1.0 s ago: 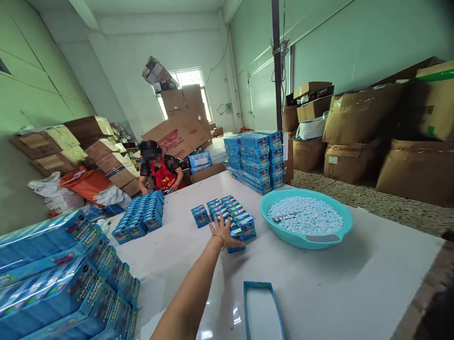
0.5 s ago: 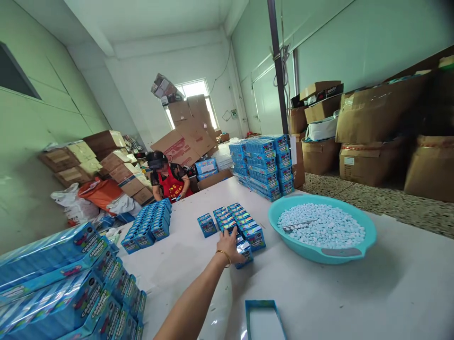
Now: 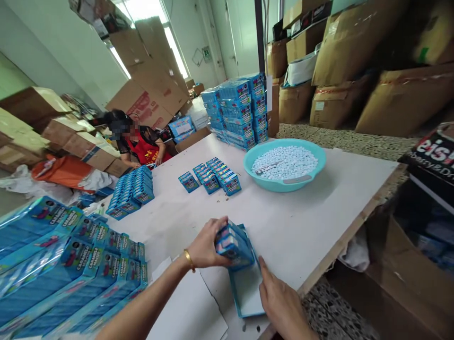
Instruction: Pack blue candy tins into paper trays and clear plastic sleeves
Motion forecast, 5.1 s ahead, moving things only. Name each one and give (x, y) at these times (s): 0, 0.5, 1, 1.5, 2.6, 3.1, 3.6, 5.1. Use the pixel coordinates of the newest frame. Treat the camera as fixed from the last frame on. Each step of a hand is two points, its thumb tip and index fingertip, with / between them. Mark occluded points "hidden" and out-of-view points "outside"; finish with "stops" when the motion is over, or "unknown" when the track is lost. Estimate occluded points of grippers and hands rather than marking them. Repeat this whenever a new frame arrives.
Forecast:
bunch of three blue candy tins: (230, 181) (230, 181) (231, 181) (207, 200) (250, 280) stops
blue paper tray: (246, 281) (241, 268) (238, 257) (242, 268) (243, 264) (248, 264) stops
clear plastic sleeve: hidden hidden hidden hidden hidden (206, 242) (185, 252) outside
left hand: (232, 264)/(228, 216) (238, 203)/(225, 181) (238, 186)/(229, 170) (208, 216)/(191, 179) (251, 300)/(245, 249) (184, 219)/(183, 221) (163, 210)/(164, 216) outside

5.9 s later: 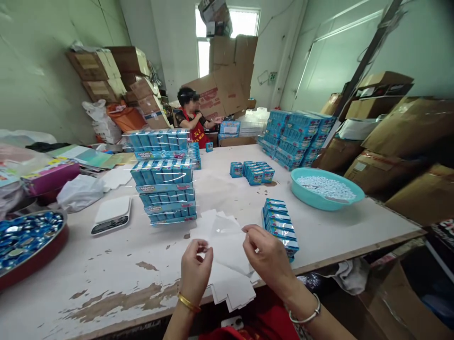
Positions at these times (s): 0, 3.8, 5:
bunch of three blue candy tins: (277, 212) (207, 246) (248, 254)
bunch of three blue candy tins: (285, 237) (189, 314) (227, 307)
blue paper tray: (281, 232) (200, 287) (238, 280)
clear plastic sleeve: (227, 236) (254, 240) (260, 230)
left hand: (213, 248)/(210, 247) (193, 261)/(190, 258) (235, 261)/(229, 250)
right hand: (247, 240)/(243, 250) (238, 263)/(232, 250) (252, 244)/(244, 241)

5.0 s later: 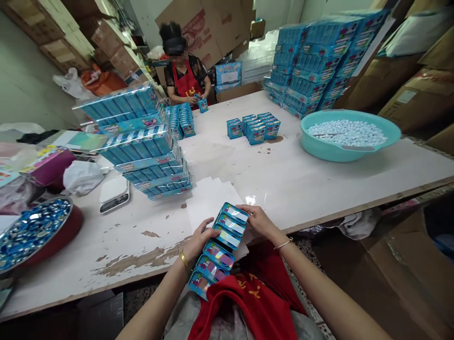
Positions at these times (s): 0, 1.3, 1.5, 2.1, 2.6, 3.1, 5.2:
bunch of three blue candy tins: (231, 225) (215, 221) (215, 221) (215, 221) (215, 221) (214, 218) (207, 223)
bunch of three blue candy tins: (211, 270) (200, 264) (200, 264) (200, 264) (200, 264) (201, 258) (201, 252)
blue paper tray: (220, 248) (207, 243) (207, 243) (207, 243) (207, 243) (207, 240) (204, 242)
clear plastic sleeve: (248, 196) (243, 193) (241, 193) (235, 192) (234, 189) (235, 189) (211, 210)
left hand: (218, 231)/(217, 219) (211, 201)/(209, 208) (209, 202)/(208, 209) (205, 208)/(204, 213) (204, 216)/(207, 215) (206, 213)/(210, 211) (192, 227)/(194, 228)
right hand: (240, 211)/(231, 209) (242, 208)/(240, 213) (238, 211)/(236, 217) (234, 220)/(232, 226) (229, 227)/(227, 230) (234, 229)/(241, 227) (226, 232)/(229, 236)

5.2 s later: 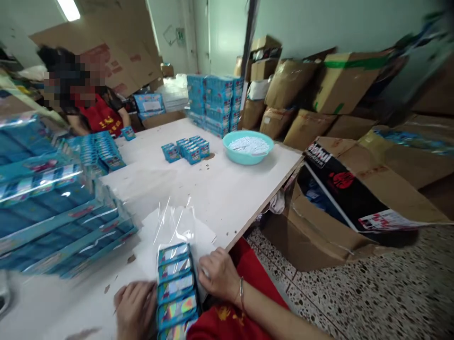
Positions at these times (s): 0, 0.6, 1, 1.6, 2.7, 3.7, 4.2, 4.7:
bunch of three blue candy tins: (175, 270) (177, 282) (157, 320) (153, 307) (161, 283) (141, 299) outside outside
bunch of three blue candy tins: (177, 315) outside outside (198, 272) (201, 257) (188, 260) (2, 170) (22, 174)
blue paper tray: (177, 298) (184, 319) outside (184, 303) (186, 280) (176, 297) outside (15, 214)
clear plastic sleeve: (176, 250) (179, 279) outside (178, 277) (182, 263) (171, 273) outside outside
left hand: (157, 287)/(160, 286) outside outside (119, 332)/(108, 322) (149, 295)/(145, 285) (88, 302)/(89, 325) unknown
right hand: (200, 267)/(204, 270) (214, 303)/(219, 314) outside (219, 254)/(226, 263) (212, 245)/(223, 251) (200, 228)/(212, 237) outside/(31, 129) (114, 215)/(129, 218)

